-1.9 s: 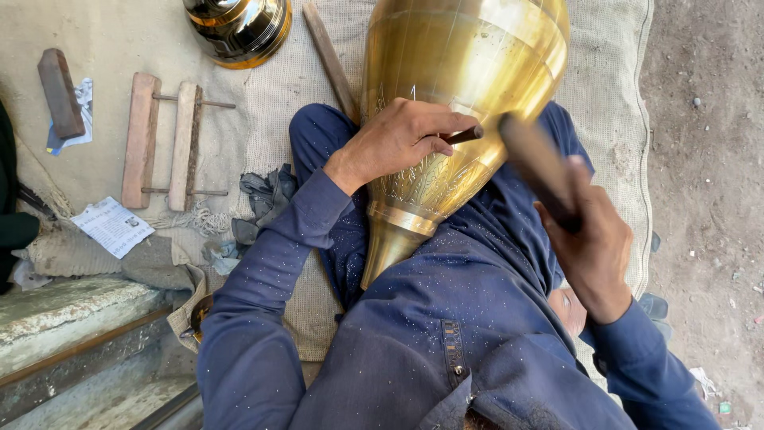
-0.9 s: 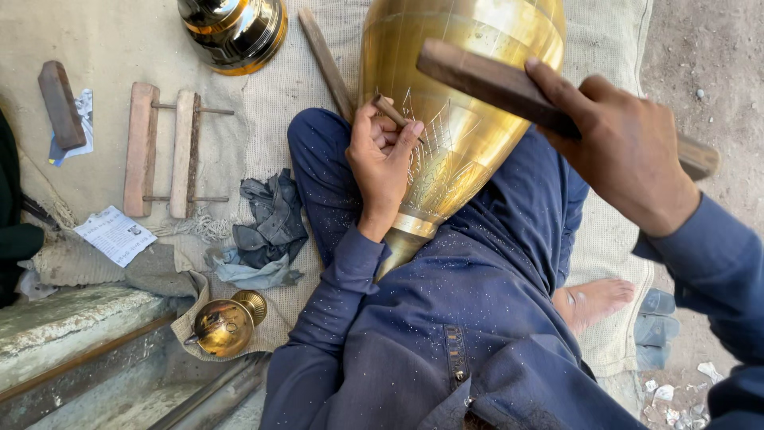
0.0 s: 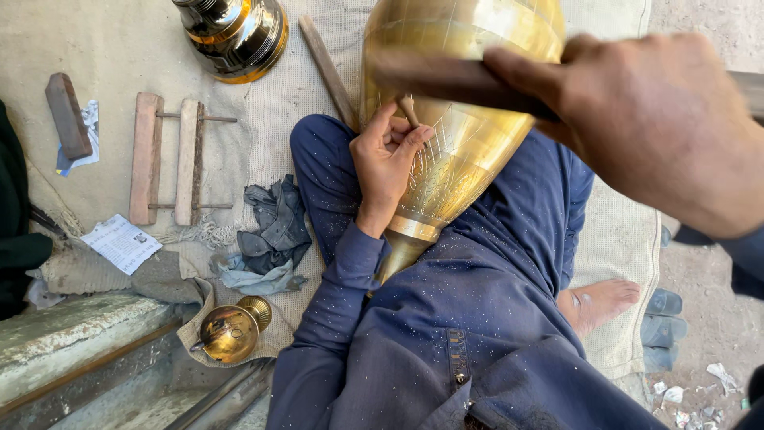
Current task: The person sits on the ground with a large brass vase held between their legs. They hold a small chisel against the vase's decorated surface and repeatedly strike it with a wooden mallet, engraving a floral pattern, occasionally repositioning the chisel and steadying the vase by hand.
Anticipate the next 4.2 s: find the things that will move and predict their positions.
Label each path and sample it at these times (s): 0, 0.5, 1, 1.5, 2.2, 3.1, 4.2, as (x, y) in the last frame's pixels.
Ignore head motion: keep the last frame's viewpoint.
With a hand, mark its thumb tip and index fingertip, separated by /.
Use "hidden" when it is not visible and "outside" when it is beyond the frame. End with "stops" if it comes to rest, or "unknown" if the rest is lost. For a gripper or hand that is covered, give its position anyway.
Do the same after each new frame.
small metal chisel: (412, 117) (454, 123) (455, 129) (398, 114) (401, 118) (443, 115) (407, 128)
dark wooden mallet stick: (573, 91) (571, 149) (585, 150) (588, 109) (563, 73) (574, 146) (582, 126)
left hand: (426, 125)/(404, 96) (449, 146)/(466, 104) (450, 147)/(468, 108) (417, 120)/(393, 96) (420, 124)/(391, 96) (446, 138)/(455, 92) (425, 137)/(404, 108)
right hand: (536, 121)/(500, 56) (555, 184)/(580, 118) (554, 181)/(598, 122) (552, 129)/(543, 63) (510, 70)/(451, 29) (557, 184)/(574, 118) (550, 152)/(545, 78)

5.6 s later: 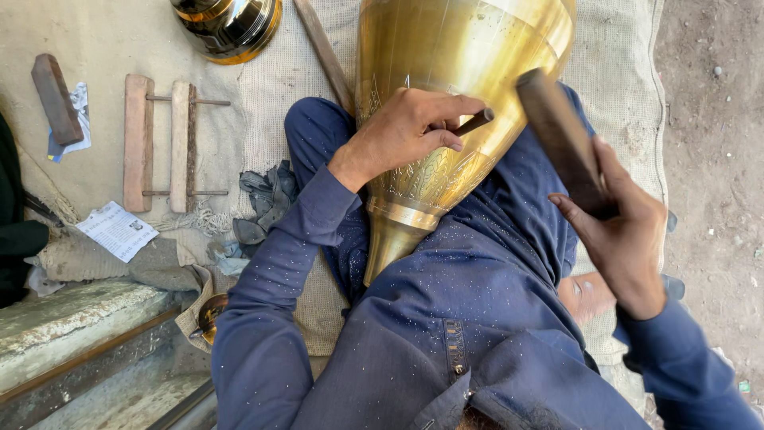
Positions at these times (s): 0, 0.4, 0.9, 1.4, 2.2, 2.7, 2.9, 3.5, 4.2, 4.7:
small metal chisel: (467, 127) (468, 126) (436, 114) (404, 117) (430, 106) (466, 114) (466, 121) (454, 104) (399, 99) (420, 90)
dark wooden mallet stick: (581, 170) (577, 178) (593, 125) (591, 91) (595, 102) (564, 163) (601, 170) (588, 132) (534, 57) (565, 66)
left hand: (460, 144)/(486, 101) (460, 143)/(486, 104) (446, 131)/(436, 88) (423, 121)/(390, 95) (444, 119)/(428, 77) (460, 137)/(485, 92) (461, 138)/(489, 101) (453, 125)/(463, 81) (420, 103)/(386, 74) (436, 100)/(413, 61)
right hand: (555, 201)/(602, 140) (555, 200)/(598, 144) (569, 164)/(568, 88) (549, 95)/(529, 28) (568, 143)/(556, 62) (553, 198)/(588, 138) (558, 191)/(633, 145) (560, 165)/(606, 96) (518, 94)/(501, 4) (541, 102)/(523, 13)

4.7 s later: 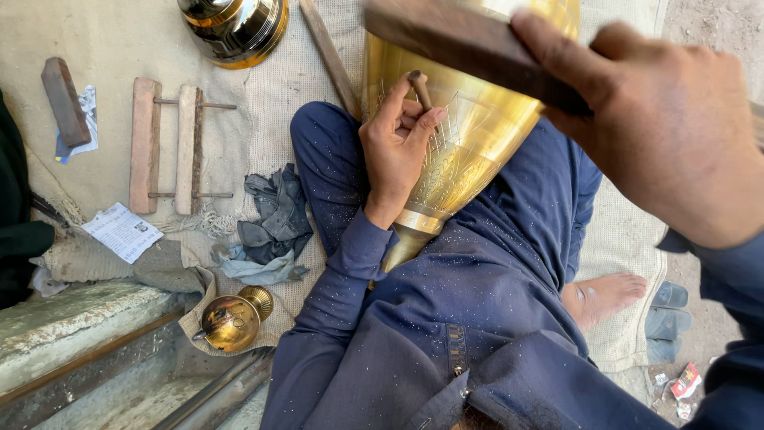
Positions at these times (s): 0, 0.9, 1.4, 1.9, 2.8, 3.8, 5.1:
small metal chisel: (425, 100) (469, 110) (475, 120) (451, 102) (403, 103) (465, 97) (417, 104)
dark wooden mallet stick: (567, 78) (565, 169) (608, 165) (597, 131) (576, 59) (584, 142) (603, 83)
left hand: (440, 110)/(419, 72) (461, 132)/(484, 91) (467, 135)/(496, 104) (456, 123)/(459, 73) (422, 103)/(385, 81) (460, 123)/(479, 77) (431, 112)/(411, 80)
right hand: (544, 112)/(526, 27) (546, 206)/(586, 145) (561, 185)/(636, 135) (578, 159)/(581, 93) (537, 60)/(472, 22) (563, 182)/(596, 108) (579, 120)/(570, 36)

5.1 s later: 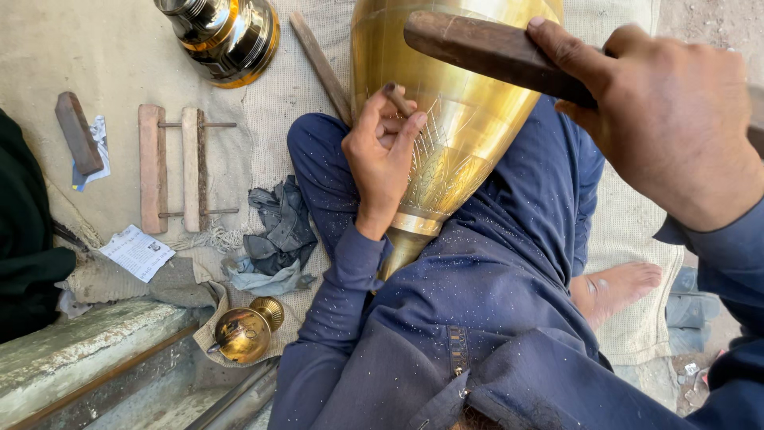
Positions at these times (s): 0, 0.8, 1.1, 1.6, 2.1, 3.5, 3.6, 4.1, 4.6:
small metal chisel: (405, 109) (408, 133) (424, 128) (441, 129) (453, 137) (402, 139) (401, 141) (411, 138) (449, 127)
dark wooden mallet stick: (585, 74) (557, 120) (567, 107) (588, 138) (566, 194) (582, 115) (587, 107) (569, 89) (589, 125)
left hand: (420, 116)/(397, 86) (427, 137)/(406, 121) (438, 134)/(420, 121) (445, 146)/(441, 108) (454, 153)/(474, 113) (424, 142)/(393, 119) (423, 141)/(393, 121) (430, 140)/(407, 123) (450, 148)/(451, 108)
right hand: (564, 113)/(547, 31) (543, 136)/(488, 78) (551, 152)/(528, 83) (569, 177)/(591, 89) (549, 223)/(575, 164) (559, 143)/(535, 76) (550, 134)/(518, 75) (553, 108)/(491, 72) (574, 165)/(591, 75)

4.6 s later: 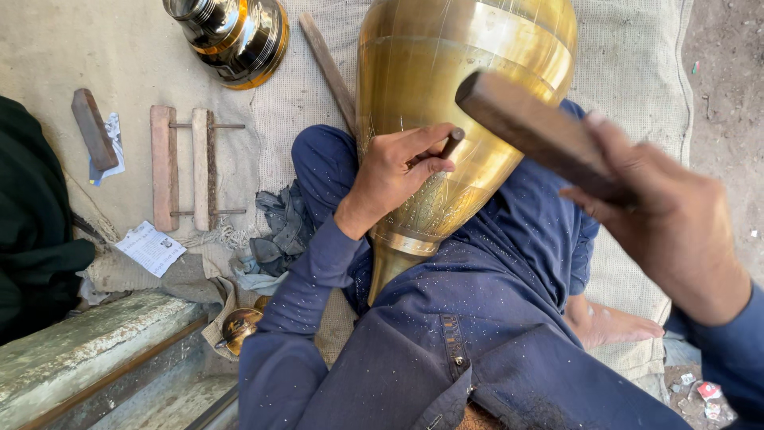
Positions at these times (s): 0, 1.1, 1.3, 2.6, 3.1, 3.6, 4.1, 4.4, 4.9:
small metal chisel: (449, 147) (431, 133) (405, 141) (465, 146) (469, 153) (426, 117) (399, 140) (406, 137) (414, 128)
dark wooden mallet stick: (585, 164) (611, 160) (588, 147) (595, 179) (600, 196) (584, 158) (574, 147) (557, 108) (555, 97)
left hand: (449, 167)/(451, 129) (438, 148)/(431, 116) (425, 145)/(395, 117) (458, 164)/(482, 128) (460, 167)/(486, 136) (440, 135)/(430, 96) (418, 146)/(391, 120) (424, 141)/(398, 117) (432, 138)/(409, 105)
right hand: (568, 199)/(590, 115) (586, 182)/(594, 119) (556, 169)/(544, 100) (567, 206)/(617, 144) (563, 218)/(619, 162) (552, 195)/(604, 121) (553, 168)/(558, 100) (532, 139)/(512, 64) (522, 126)/(489, 54)

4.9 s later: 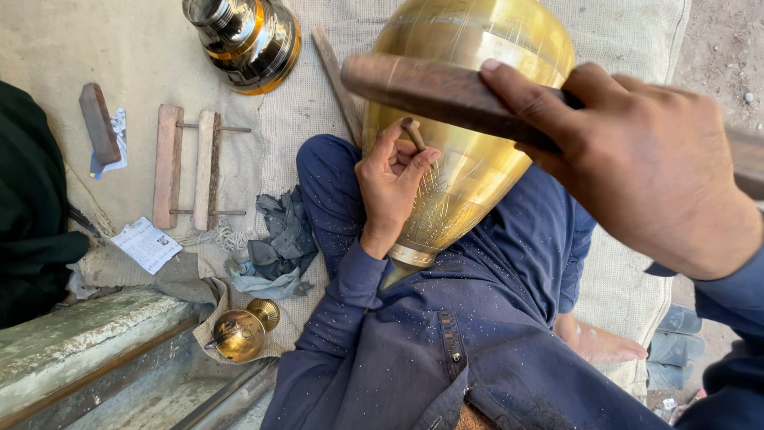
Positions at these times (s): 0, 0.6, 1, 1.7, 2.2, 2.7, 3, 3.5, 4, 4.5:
small metal chisel: (418, 140) (464, 152) (467, 157) (419, 169) (414, 179) (440, 174) (469, 179) (474, 185) (417, 171) (411, 168)
dark wooden mallet stick: (555, 119) (578, 191) (579, 195) (565, 181) (581, 177) (590, 185) (569, 219) (578, 226) (556, 190) (529, 146)
left hand: (434, 151)/(414, 118) (458, 169)/(481, 133) (459, 174)/(485, 142) (437, 175)/(414, 154) (432, 179)/(412, 167) (454, 183)/(444, 165) (463, 196)/(482, 163) (469, 199)/(499, 171) (431, 176)/(411, 150) (431, 173)/(404, 152)
right hand: (523, 145)/(495, 76) (552, 219)/(600, 157) (551, 221)/(599, 164) (542, 197)/(545, 137) (536, 201)/(500, 142) (568, 219)/(563, 143) (556, 250)/(581, 188) (554, 245)/(597, 198) (539, 211)/(552, 149) (494, 185)/(459, 110)

